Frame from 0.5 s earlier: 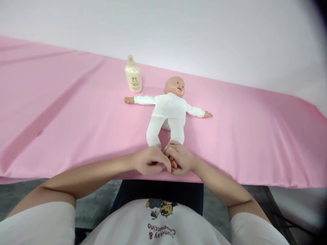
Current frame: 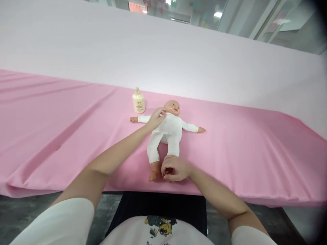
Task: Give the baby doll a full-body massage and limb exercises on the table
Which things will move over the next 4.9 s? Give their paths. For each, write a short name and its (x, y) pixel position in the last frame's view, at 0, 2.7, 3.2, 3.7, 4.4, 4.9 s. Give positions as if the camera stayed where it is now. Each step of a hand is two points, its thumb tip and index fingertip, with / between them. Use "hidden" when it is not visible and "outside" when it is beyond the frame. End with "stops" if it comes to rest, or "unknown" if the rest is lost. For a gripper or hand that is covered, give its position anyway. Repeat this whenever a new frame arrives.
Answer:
right hand: (164, 179)/(166, 176) (185, 130)/(182, 127) (182, 136)/(186, 128) (179, 141)/(179, 129) (173, 142)/(171, 134) (173, 106)/(176, 95)

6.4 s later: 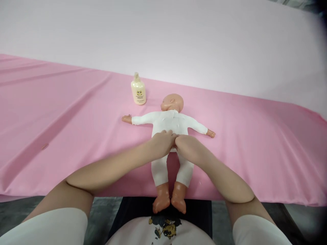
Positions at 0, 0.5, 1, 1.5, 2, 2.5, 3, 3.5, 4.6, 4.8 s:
right hand: (179, 146)/(177, 151) (177, 132)/(173, 132) (176, 124)/(174, 125) (173, 121)/(174, 119) (174, 120)/(173, 116) (174, 120)/(173, 116) (181, 133)/(178, 137) unknown

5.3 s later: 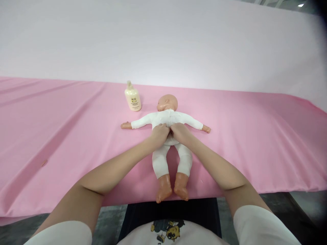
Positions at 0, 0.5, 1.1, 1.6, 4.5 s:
left hand: (167, 132)/(167, 136) (167, 126)/(166, 126) (167, 125)/(167, 125) (166, 122)/(166, 124) (158, 131)/(161, 131)
right hand: (171, 132)/(172, 135) (172, 127)/(171, 129) (174, 124)/(171, 126) (174, 121)/(171, 122) (180, 129)/(178, 132)

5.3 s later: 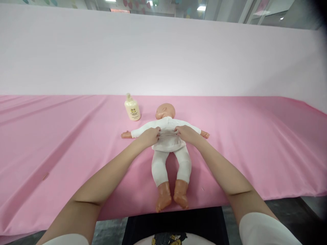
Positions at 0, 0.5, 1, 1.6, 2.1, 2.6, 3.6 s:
left hand: (157, 137)/(161, 133) (155, 138)/(162, 134) (155, 136)/(162, 133) (157, 130)/(160, 131) (157, 130)/(159, 133) (157, 131)/(159, 127) (154, 128)/(155, 130)
right hand: (180, 132)/(174, 132) (180, 134)/(175, 136) (179, 133)/(176, 132) (177, 129)/(174, 129) (177, 128)/(174, 129) (176, 128)/(173, 123) (176, 128)/(177, 127)

